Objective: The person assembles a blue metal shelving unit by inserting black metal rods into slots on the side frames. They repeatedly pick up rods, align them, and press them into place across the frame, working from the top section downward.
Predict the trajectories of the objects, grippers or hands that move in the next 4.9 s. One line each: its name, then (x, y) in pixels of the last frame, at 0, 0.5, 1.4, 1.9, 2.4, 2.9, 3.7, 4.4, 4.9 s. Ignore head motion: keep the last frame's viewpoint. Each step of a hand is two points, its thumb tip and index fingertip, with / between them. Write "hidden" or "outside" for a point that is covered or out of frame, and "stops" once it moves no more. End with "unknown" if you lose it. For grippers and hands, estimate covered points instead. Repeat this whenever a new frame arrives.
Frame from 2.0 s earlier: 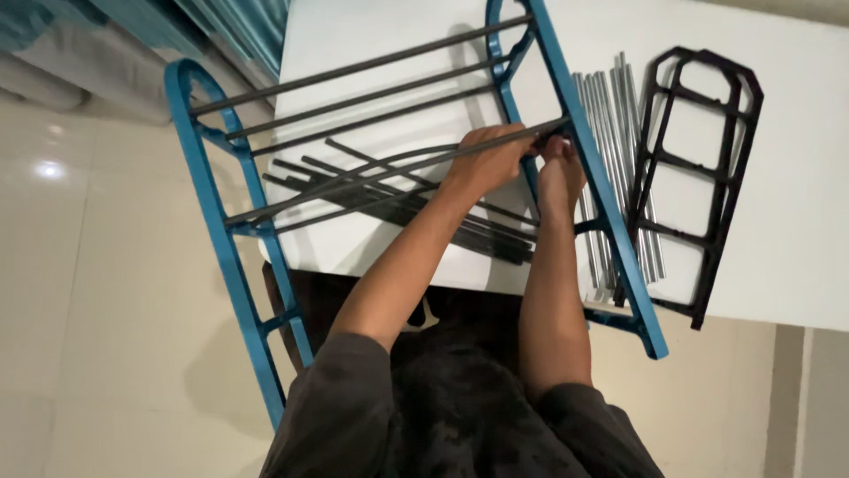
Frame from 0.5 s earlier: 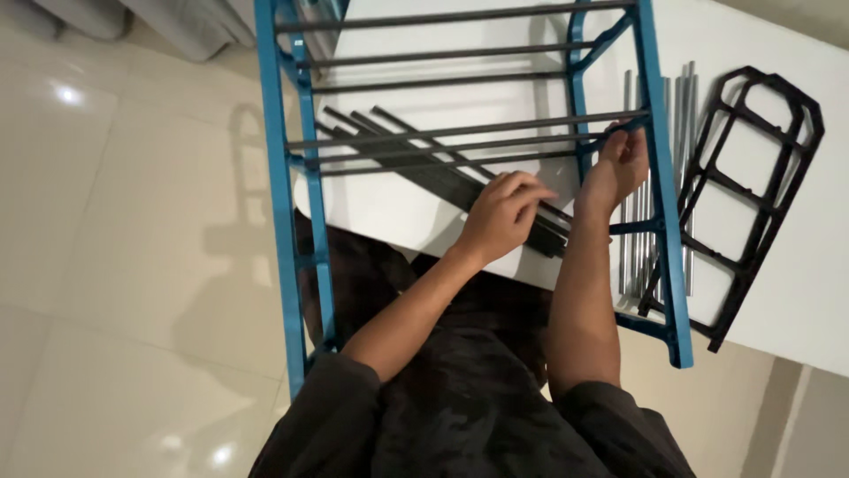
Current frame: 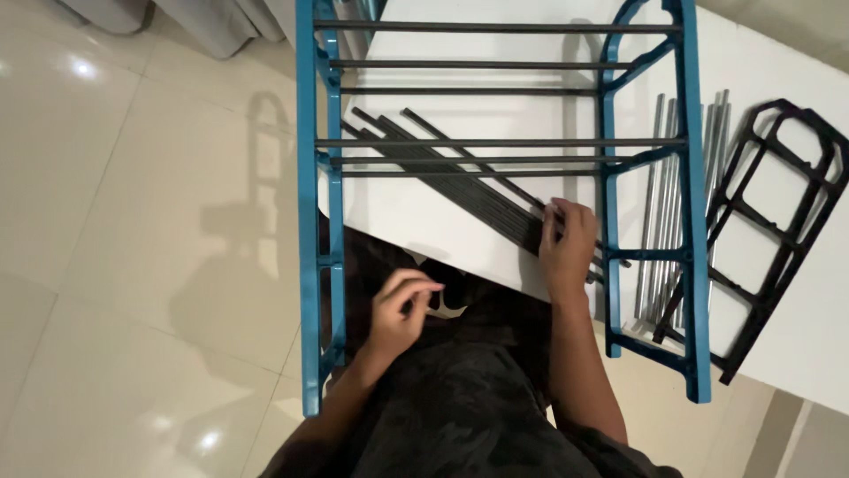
blue shelving rack: (494, 166) (494, 166) (494, 166) (494, 166) (498, 152) (507, 115) (507, 121) stops
black metal rod: (513, 187) (511, 187) (542, 185) (560, 187) (547, 189) (540, 210) (476, 224) (502, 221) (500, 216)
left hand: (431, 286)/(440, 281) (384, 287)/(386, 283) (382, 343)/(392, 337) (306, 339)/(317, 341) (339, 257)/(349, 252) (341, 233)/(354, 232) (344, 222)/(354, 211) (343, 216)/(356, 213) (348, 215)/(354, 211)
right hand: (550, 208)/(559, 198) (536, 202)/(536, 194) (570, 212)/(562, 196) (583, 197)/(576, 194) (555, 200)/(562, 195) (557, 226)/(561, 220) (503, 233)/(497, 227) (520, 219)/(509, 215) (503, 218)/(507, 217)

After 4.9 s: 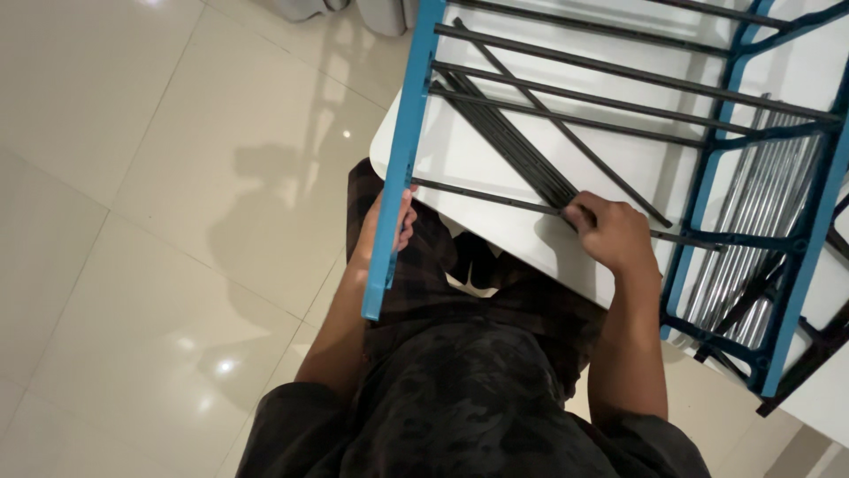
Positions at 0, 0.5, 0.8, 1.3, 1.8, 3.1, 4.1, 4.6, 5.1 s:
blue shelving rack: (604, 114) (604, 112) (606, 110) (605, 106) (587, 94) stops
black metal rod: (566, 212) (565, 211) (563, 210) (565, 210) (552, 208) (561, 193) (540, 199) (537, 198) (531, 195)
left hand: (410, 190)/(414, 187) (407, 192)/(413, 197) (409, 193)/(412, 209) (409, 196)/(415, 187) (384, 229)/(393, 228) (531, 294)/(527, 290) (669, 218)/(683, 211) (669, 211)/(672, 206) (665, 212)/(670, 202)
right hand: (568, 215)/(572, 214) (558, 220)/(558, 205) (549, 217)/(554, 203) (549, 216)/(556, 200) (565, 213)/(569, 201) (691, 228)/(734, 221) (714, 204)/(719, 196) stops

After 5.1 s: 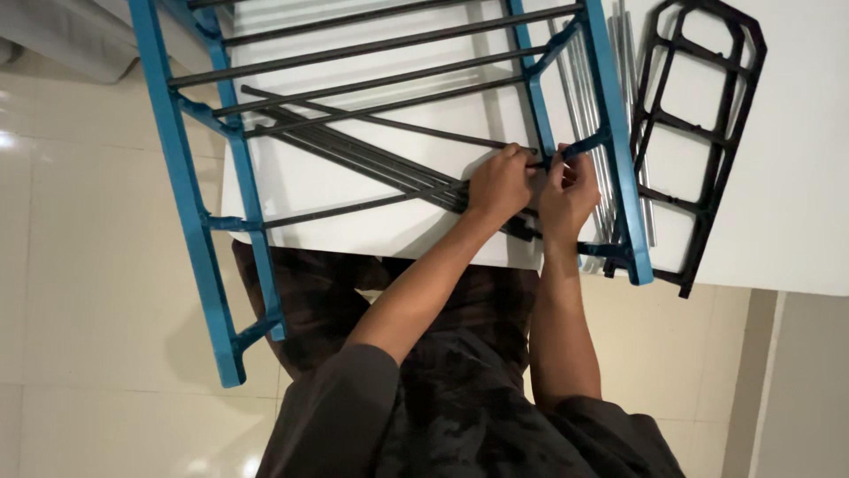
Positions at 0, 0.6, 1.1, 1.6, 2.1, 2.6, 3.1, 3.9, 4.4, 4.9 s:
blue shelving rack: (385, 96) (389, 90) (366, 102) (366, 102) (366, 102) (366, 102) (366, 102) (372, 94) (377, 91) (381, 90)
black metal rod: (405, 198) (403, 196) (393, 205) (393, 205) (386, 203) stops
black metal rod: hidden hidden (380, 186) (380, 203) (437, 288) (454, 304) (376, 232) (407, 207) (407, 191) (407, 185)
left hand: (529, 171)/(530, 160) (493, 206)/(511, 186) (350, 220)/(342, 204) (348, 217)/(346, 211) (343, 211)/(341, 206) (333, 218)/(330, 201) (335, 338)/(347, 326) (201, 226)/(175, 194) (211, 216)/(205, 198) (206, 213)/(208, 204)
right hand: (558, 154)/(562, 146) (551, 161)/(569, 150) (440, 232)/(439, 215) (418, 234)/(419, 219) (457, 323)/(468, 306) (495, 348)/(496, 335) (411, 253)/(411, 238) (419, 212)/(415, 203) (416, 194)/(410, 189) (429, 186)/(413, 187)

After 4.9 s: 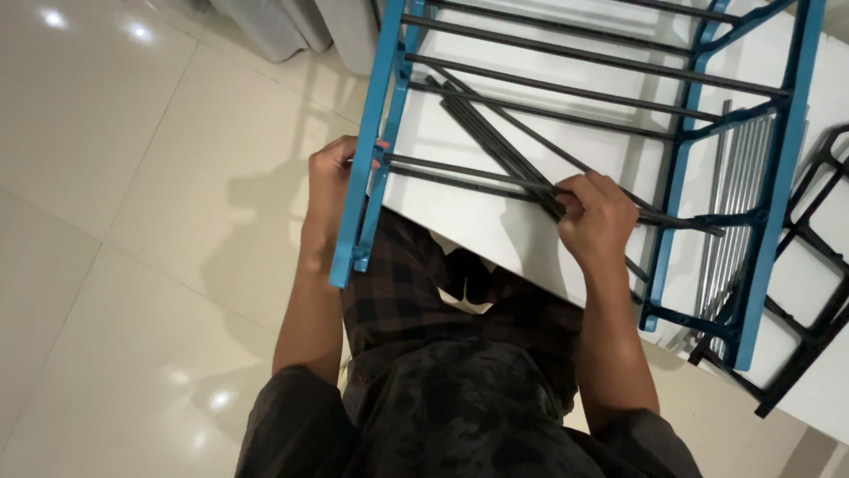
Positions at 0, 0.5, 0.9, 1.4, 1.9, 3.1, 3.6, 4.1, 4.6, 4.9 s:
blue shelving rack: (570, 97) (555, 96) (549, 89) (534, 94) (537, 94) (535, 92) (531, 93) (537, 92) (558, 95) (551, 92)
black metal rod: (553, 189) (529, 190) (525, 185) (525, 185) (525, 179) (531, 172) (531, 176) (539, 173) stops
left hand: (374, 159)/(380, 151) (357, 162)/(358, 148) (357, 282)/(359, 276) (664, 222)/(684, 190) (662, 211)/(684, 198) (662, 200)/(673, 194) (698, 204)/(686, 191) (511, 269)/(513, 266) (311, 224)/(319, 222) (365, 159)/(364, 144)
right hand: (576, 195)/(564, 191) (540, 194)/(543, 188) (645, 227)/(652, 218) (697, 214)/(710, 202) (710, 204)/(699, 193) (702, 202)/(695, 192) (694, 201)/(690, 190) (706, 211)/(707, 197) (721, 214)/(711, 203) (714, 212)/(706, 201)

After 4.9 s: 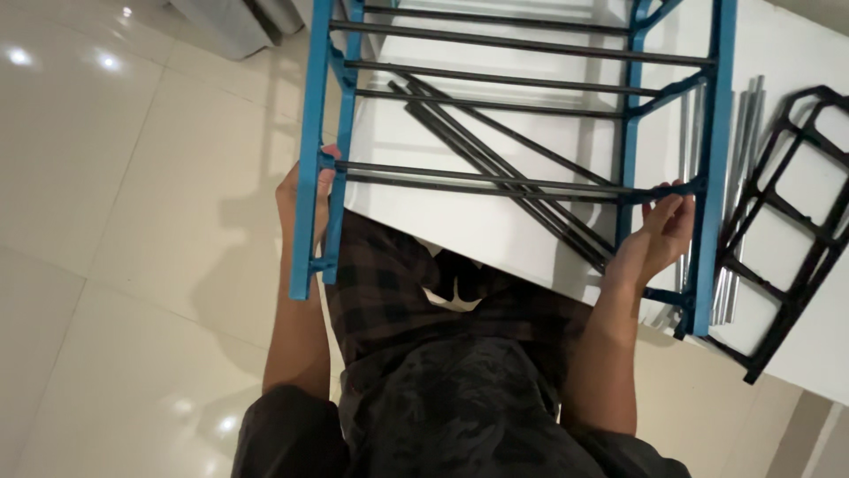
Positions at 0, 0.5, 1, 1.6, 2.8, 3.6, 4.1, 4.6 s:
black metal rod: hidden (499, 186) (504, 195) (503, 289) (523, 187) (516, 166) (517, 140) (517, 141)
left hand: (328, 172)/(326, 157) (335, 163)/(337, 158) (339, 158)/(338, 153) (337, 158)/(337, 151) (311, 146)/(305, 113) (315, 152)/(308, 118) (315, 152)/(314, 124) (317, 147)/(312, 117)
right hand: (678, 196)/(671, 186) (659, 199)/(670, 187) (530, 226)/(535, 213) (510, 314)/(519, 306) (541, 193)/(530, 179) (539, 171)/(523, 160) (544, 150)/(519, 136) (536, 149)/(516, 137)

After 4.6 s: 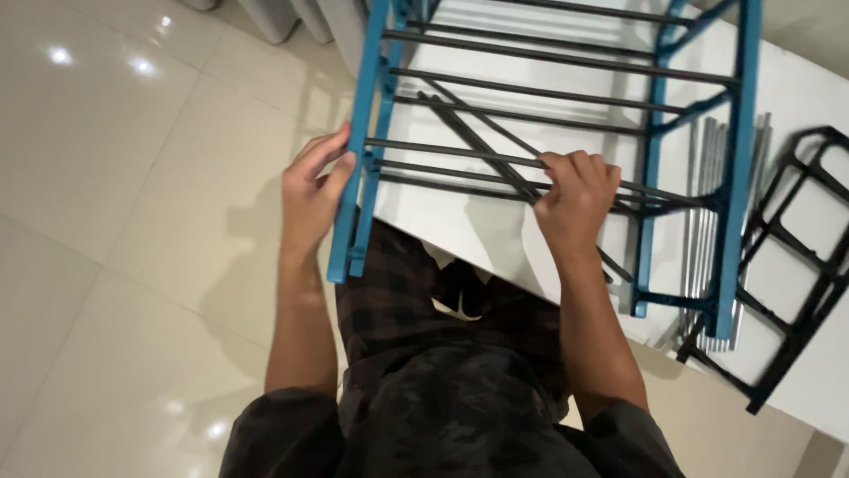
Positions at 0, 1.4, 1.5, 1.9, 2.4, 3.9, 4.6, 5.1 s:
blue shelving rack: (541, 100) (534, 107) (531, 107) (525, 121) (532, 111) (542, 90) (539, 90) (529, 90)
black metal rod: (524, 183) (524, 183) (524, 183) (524, 183) (524, 183) (517, 170) stops
black metal rod: (541, 163) (535, 173) (530, 174) (527, 172) (528, 171) (523, 145) stops
left hand: (353, 155)/(350, 126) (700, 206)/(727, 181) (693, 205)/(725, 181) (696, 182)/(722, 166) (701, 188)/(718, 179) (670, 213)/(672, 192) (662, 204)/(666, 195) (653, 202)/(643, 199)
right hand: (560, 172)/(542, 159) (730, 212)/(746, 185) (731, 213)/(745, 183) (731, 219)/(738, 186) (728, 214)/(738, 182) (716, 218)/(727, 187) (714, 216)/(728, 185) (699, 213)/(691, 198)

